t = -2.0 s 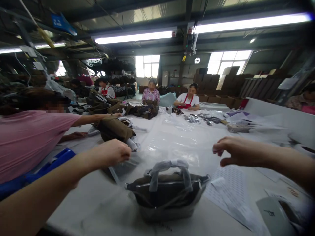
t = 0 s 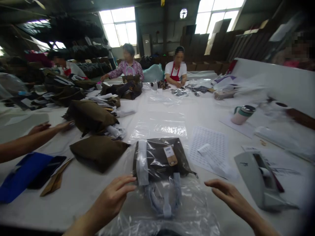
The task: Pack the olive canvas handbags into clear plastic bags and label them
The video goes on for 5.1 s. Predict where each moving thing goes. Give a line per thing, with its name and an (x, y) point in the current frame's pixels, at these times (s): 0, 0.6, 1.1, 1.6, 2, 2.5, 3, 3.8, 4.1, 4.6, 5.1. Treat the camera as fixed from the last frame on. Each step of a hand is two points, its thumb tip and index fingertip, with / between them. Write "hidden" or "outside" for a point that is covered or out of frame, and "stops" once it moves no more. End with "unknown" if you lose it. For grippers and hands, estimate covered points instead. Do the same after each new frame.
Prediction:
small white label sheet: (214, 161) (211, 152) (220, 159) (215, 158) (216, 160) (223, 167) (222, 168) (219, 169) (219, 170) (212, 164) (212, 164)
small white sticker: hidden hidden hidden hidden hidden hidden hidden hidden hidden (224, 163) (188, 159)
left hand: (123, 193)/(136, 192) (200, 156)/(201, 155) (213, 147)/(207, 144) (216, 156)/(210, 152) (217, 157)/(212, 150) (227, 164)/(218, 158) (225, 165)/(218, 158) (219, 167)/(216, 159) (219, 167)/(216, 159) (215, 168)/(224, 162) (185, 175)/(188, 160)
right hand: (213, 191)/(207, 188) (213, 159)/(218, 152) (231, 169)/(232, 163) (223, 154)/(222, 149) (222, 156)/(221, 152) (225, 163)/(222, 162) (226, 165)/(222, 164) (226, 165)/(221, 166) (226, 166)/(221, 167) (228, 165)/(224, 166) (198, 159)/(194, 160)

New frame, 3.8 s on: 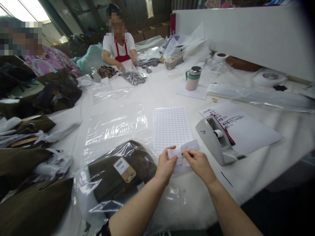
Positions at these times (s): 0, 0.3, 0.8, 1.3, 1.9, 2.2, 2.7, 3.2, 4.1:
olive canvas handbag: (118, 176) (118, 176) (118, 176) (118, 176) (118, 176) (121, 181) (124, 179) (126, 178) (128, 178)
clear plastic bag: (123, 191) (123, 191) (123, 191) (123, 191) (123, 191) (135, 201) (138, 195) (142, 193) (146, 191)
small white sticker: hidden hidden (177, 157) (123, 192) (74, 233) (51, 204) (64, 189) (60, 193) (78, 184)
left hand: (178, 157)/(175, 148) (178, 157)/(175, 148) (170, 169)/(176, 157) (123, 223)/(124, 193) outside/(74, 228) (56, 229)/(57, 211) (61, 211)/(65, 196) (86, 205)/(83, 187) (83, 198)/(82, 184)
right hand: (183, 152)/(180, 153) (184, 152)/(182, 153) (181, 158)/(179, 159) (134, 187)/(136, 183) (66, 234)/(82, 227) (46, 207)/(67, 200) (59, 189)/(74, 184) (54, 194)/(70, 186) (77, 178)/(87, 181)

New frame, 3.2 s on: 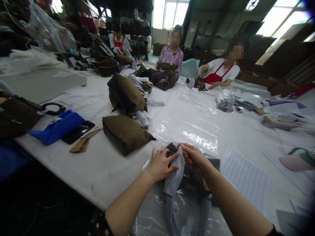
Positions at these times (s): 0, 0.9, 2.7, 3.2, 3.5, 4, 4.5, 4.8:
olive canvas handbag: (190, 174) (189, 175) (195, 193) (201, 200) (202, 196) (207, 151) (198, 168) (198, 168)
clear plastic bag: (185, 195) (184, 197) (191, 171) (197, 175) (202, 176) (200, 156) (183, 181) (184, 180)
left hand: (179, 167)/(179, 153) (176, 160)/(175, 150) (155, 175)/(158, 147) (201, 162)/(190, 161) (207, 115)/(201, 124) (166, 155)/(163, 157) (147, 202)/(148, 202) (154, 198)/(153, 200)
right hand: (181, 145)/(178, 146) (176, 143)/(175, 150) (271, 201)/(262, 193) outside outside (311, 209)/(287, 199) outside/(205, 232) outside/(174, 222)

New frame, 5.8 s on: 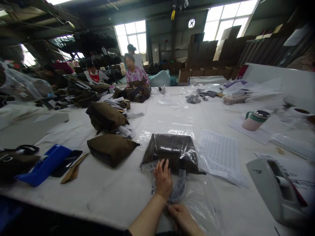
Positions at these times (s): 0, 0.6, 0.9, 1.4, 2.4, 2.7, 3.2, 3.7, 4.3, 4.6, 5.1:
olive canvas handbag: (171, 155) (174, 152) (173, 152) (171, 153) (171, 151) (175, 146) (174, 148) (173, 166) stops
clear plastic bag: (175, 174) (176, 172) (175, 171) (177, 174) (176, 169) (176, 167) (175, 158) (173, 175) stops
left hand: (168, 170)/(169, 161) (172, 167)/(170, 158) (172, 167)/(170, 158) (170, 168)/(165, 159) (171, 168)/(166, 158) (167, 160)/(164, 150) (157, 190)/(159, 188) (139, 196)/(143, 193) (169, 186)/(166, 171) (167, 183)/(165, 169) unknown
right hand: (168, 205)/(166, 216) outside outside (312, 231)/outside (194, 145)/(191, 137) (212, 186)/(200, 185) (199, 174)/(197, 175) (194, 194)/(198, 203) (192, 196)/(195, 199) (237, 203)/(240, 202) (311, 206)/outside

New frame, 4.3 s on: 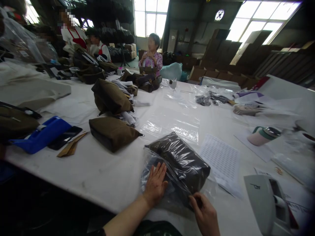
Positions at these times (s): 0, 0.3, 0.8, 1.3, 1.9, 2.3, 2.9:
olive canvas handbag: (178, 164) (178, 164) (176, 163) (174, 162) (176, 166) (175, 166) (188, 163)
clear plastic bag: (175, 172) (175, 171) (173, 171) (172, 170) (171, 174) (173, 173) (183, 168)
right hand: (190, 197)/(192, 199) (233, 212)/(235, 211) (304, 229)/(313, 225) outside (163, 166)/(166, 165) (178, 153)/(183, 143) (184, 188)/(178, 182)

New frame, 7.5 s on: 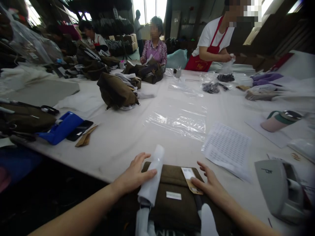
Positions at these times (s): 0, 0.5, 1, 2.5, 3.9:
olive canvas handbag: (170, 197) (175, 146) (174, 167) (177, 165) (171, 145)
clear plastic bag: (178, 119) (178, 119) (178, 119) (178, 119) (180, 106)
left hand: (155, 171)/(149, 154) (158, 155)/(149, 133) (155, 165)/(156, 151) (163, 159)/(166, 146) (167, 112)/(162, 117)
right hand: (194, 177)/(198, 165) (193, 154)/(207, 136) (192, 165)/(205, 152) (209, 158)/(218, 147) (191, 126)/(186, 127)

